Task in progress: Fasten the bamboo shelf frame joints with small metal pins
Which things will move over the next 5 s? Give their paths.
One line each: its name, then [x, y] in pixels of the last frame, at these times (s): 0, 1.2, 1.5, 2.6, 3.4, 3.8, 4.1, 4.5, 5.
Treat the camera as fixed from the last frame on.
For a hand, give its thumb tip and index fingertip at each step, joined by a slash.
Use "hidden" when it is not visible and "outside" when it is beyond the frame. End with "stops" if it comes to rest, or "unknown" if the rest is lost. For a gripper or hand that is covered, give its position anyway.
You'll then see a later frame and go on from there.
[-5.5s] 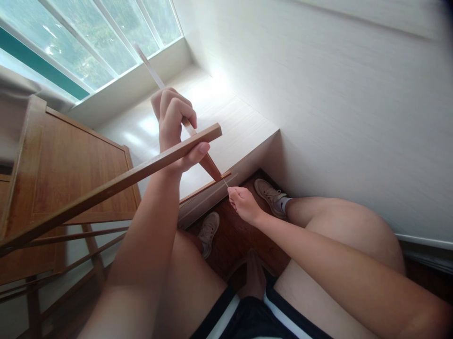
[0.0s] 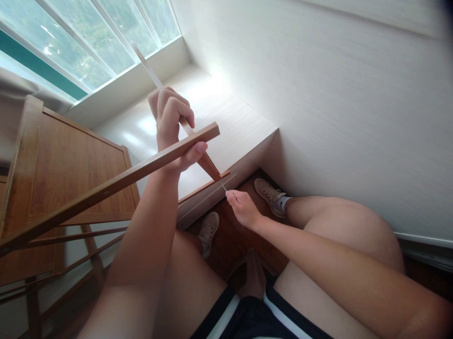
right hand: [228, 193]/[234, 206] [228, 191]/[232, 197] [229, 190]/[233, 196] [228, 189]/[233, 201] [228, 191]/[234, 204] [228, 190]/[235, 202] [227, 190]/[233, 202] [228, 190]/[232, 197] [228, 188]/[234, 201]

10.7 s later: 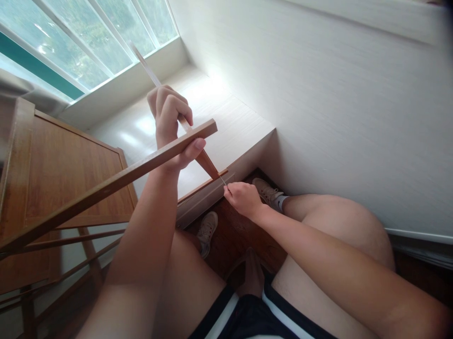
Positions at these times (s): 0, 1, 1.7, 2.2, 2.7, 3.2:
small metal hex key: [226, 186] [223, 181] [223, 181] [224, 183] [222, 187] [209, 211]
left hand: [203, 154]/[192, 127] [205, 154]/[193, 128] [202, 154]/[192, 128] [203, 152]/[192, 128] [204, 151]/[192, 128] [203, 145]/[186, 81]
right hand: [226, 188]/[231, 196] [226, 186]/[228, 195] [224, 190]/[230, 194] [226, 185]/[230, 195] [225, 191]/[231, 200] [214, 217]/[220, 223]

